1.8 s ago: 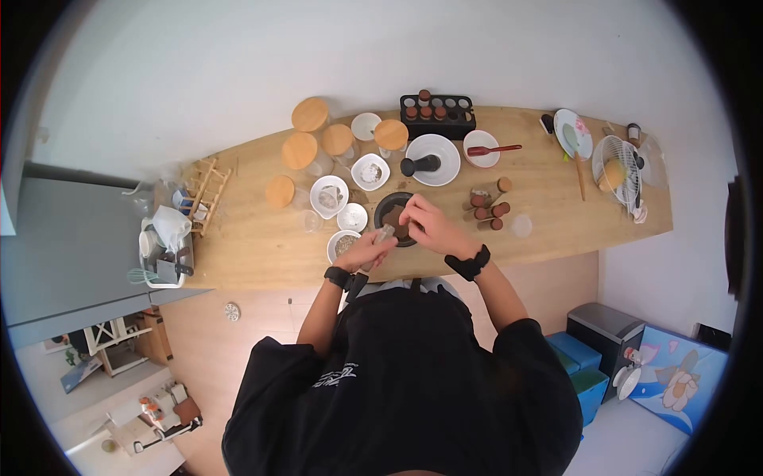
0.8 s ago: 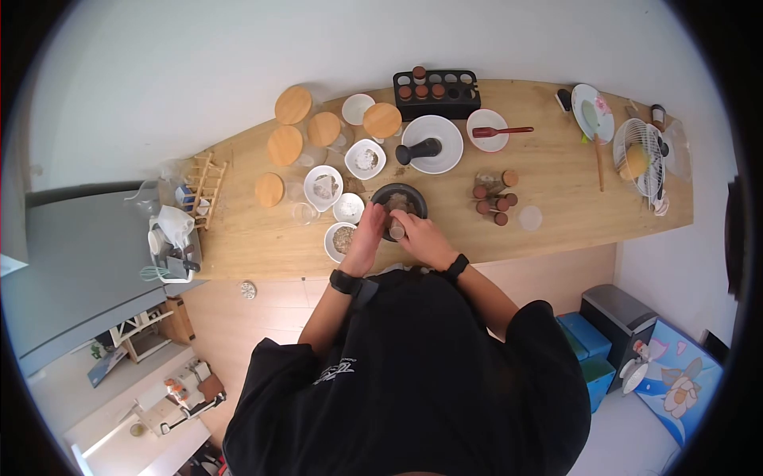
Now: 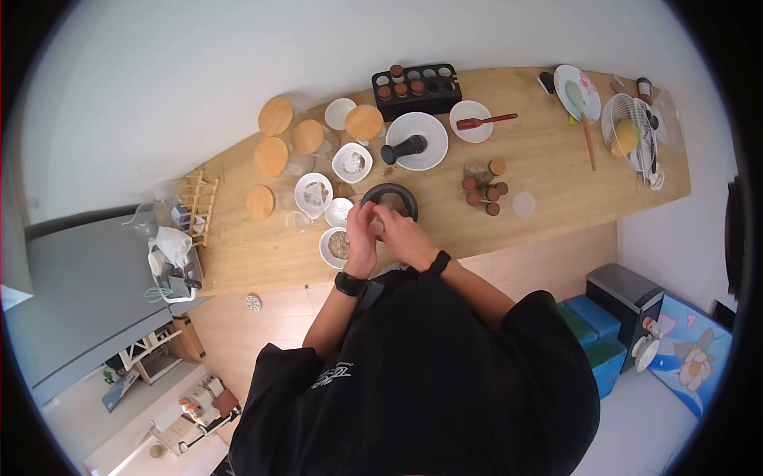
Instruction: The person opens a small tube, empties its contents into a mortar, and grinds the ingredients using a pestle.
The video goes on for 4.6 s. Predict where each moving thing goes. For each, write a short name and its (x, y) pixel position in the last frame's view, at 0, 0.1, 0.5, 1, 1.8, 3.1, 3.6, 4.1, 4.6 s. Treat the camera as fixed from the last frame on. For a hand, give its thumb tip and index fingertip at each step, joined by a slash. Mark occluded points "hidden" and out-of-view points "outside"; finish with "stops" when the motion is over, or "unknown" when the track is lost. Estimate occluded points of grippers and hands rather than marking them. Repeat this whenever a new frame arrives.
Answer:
left hand: (355, 203)/(375, 200) (354, 206)/(372, 200) (357, 208)/(372, 204) (358, 209)/(378, 207) (375, 219)/(394, 221) (383, 232)/(378, 221) (390, 232)/(381, 220) (377, 219)/(399, 229) (392, 228)/(394, 221)
right hand: (378, 229)/(378, 209) (377, 235)/(374, 215) (379, 234)/(375, 211) (382, 232)/(379, 210) (388, 244)/(378, 221) (384, 188)/(378, 206) (388, 185)/(369, 195) (384, 196)/(365, 189) (396, 224)/(396, 215)

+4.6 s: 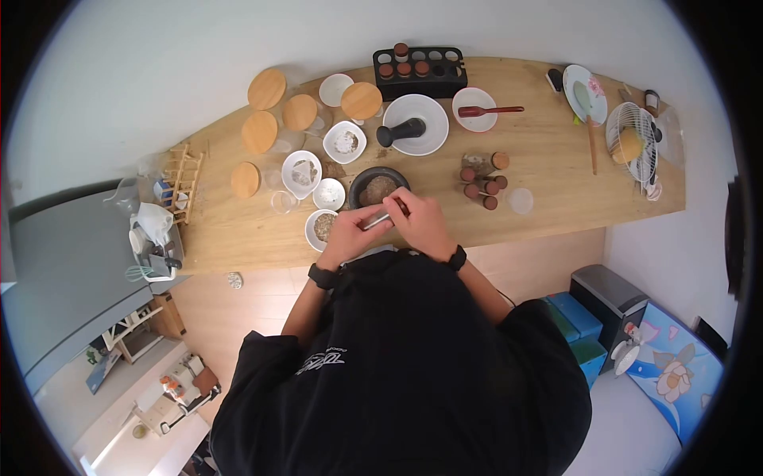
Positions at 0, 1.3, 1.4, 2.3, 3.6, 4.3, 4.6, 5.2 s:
small clear glass spice tube: (378, 220) hidden hidden hidden hidden (453, 175) stops
round brown tube cap: (403, 207) hidden hidden hidden hidden (455, 169) stops
black stone pestle: (401, 131) (401, 131) (401, 131) (401, 131) (423, 120) (384, 194) (384, 202) (385, 203)
left hand: (385, 216)/(387, 209) (380, 232)/(349, 179) (381, 232)/(349, 179) (381, 231)/(350, 178) (382, 231)/(349, 180) (389, 227)/(349, 179) stops
right hand: (390, 212)/(389, 202) (441, 190)/(434, 181) (442, 189)/(435, 181) (444, 175)/(440, 167) (421, 126)/(427, 117) (385, 206)/(385, 199) (388, 209)/(390, 203) (390, 209)/(391, 206)

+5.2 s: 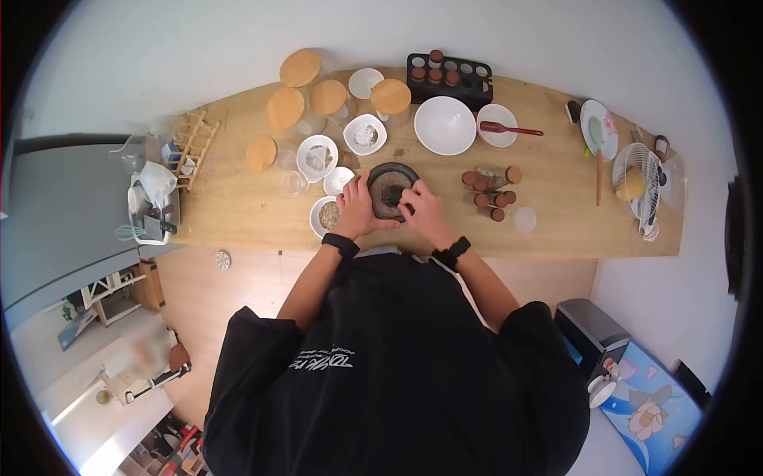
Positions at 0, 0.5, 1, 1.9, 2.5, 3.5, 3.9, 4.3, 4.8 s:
right hand: (402, 205)/(405, 202) (400, 204)/(404, 201) (402, 204)/(404, 202) (397, 203)/(400, 199) (385, 199)/(392, 197) (390, 208)/(393, 206) (392, 204)/(395, 202) (399, 209)/(403, 210) (391, 203)/(394, 204)

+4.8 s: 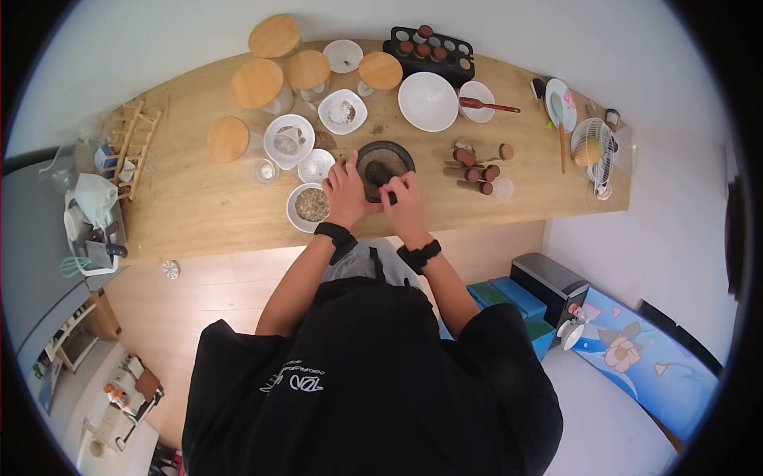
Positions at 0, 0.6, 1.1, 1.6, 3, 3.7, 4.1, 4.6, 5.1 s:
black stone pestle: (383, 182) (394, 176) (391, 174) (403, 183) (392, 175) (391, 174) (395, 177) (386, 178) (386, 183)

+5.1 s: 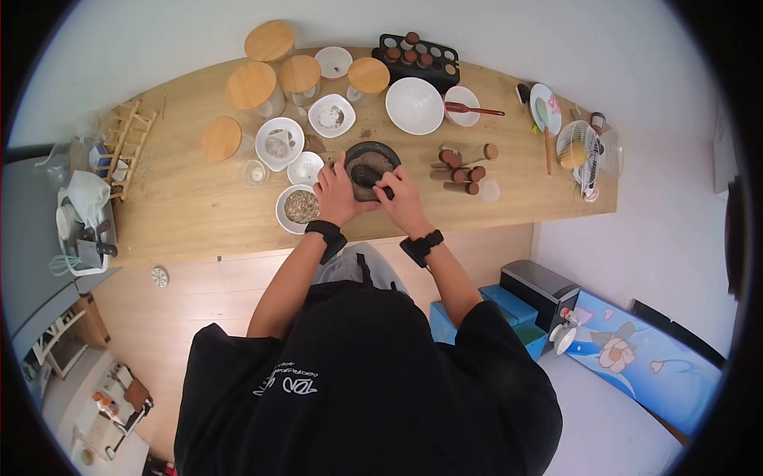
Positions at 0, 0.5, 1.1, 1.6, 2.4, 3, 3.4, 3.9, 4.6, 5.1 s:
black stone pestle: (373, 182) (383, 174) (379, 193) (375, 176) (374, 177) (386, 188) (382, 181) (383, 180) (377, 180) (392, 182)
right hand: (376, 188)/(382, 184) (385, 180)/(391, 175) (380, 198)/(387, 195) (378, 188)/(381, 184) (372, 197)/(372, 193) (387, 191)/(392, 184) (380, 189)/(386, 188) (390, 190)/(395, 185) (381, 189)/(388, 186) (389, 187)/(398, 185)

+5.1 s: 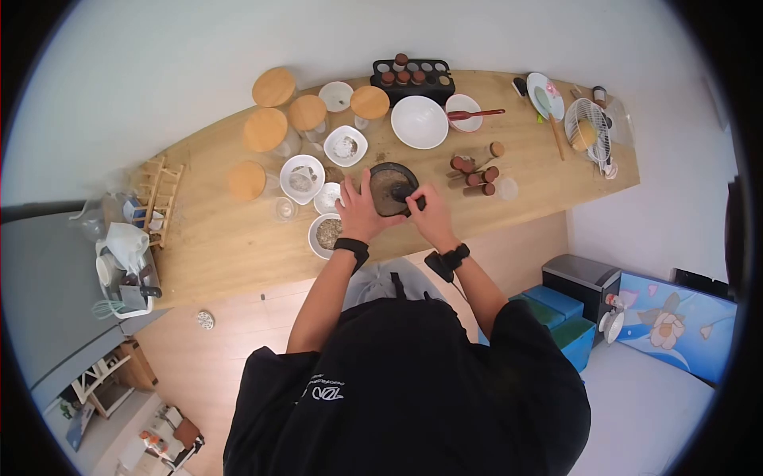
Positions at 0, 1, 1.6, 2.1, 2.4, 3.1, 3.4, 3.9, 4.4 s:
black stone pestle: (409, 196) (397, 191) (399, 203) (395, 199) (392, 198) (396, 190) (404, 202) (400, 195) (401, 191)

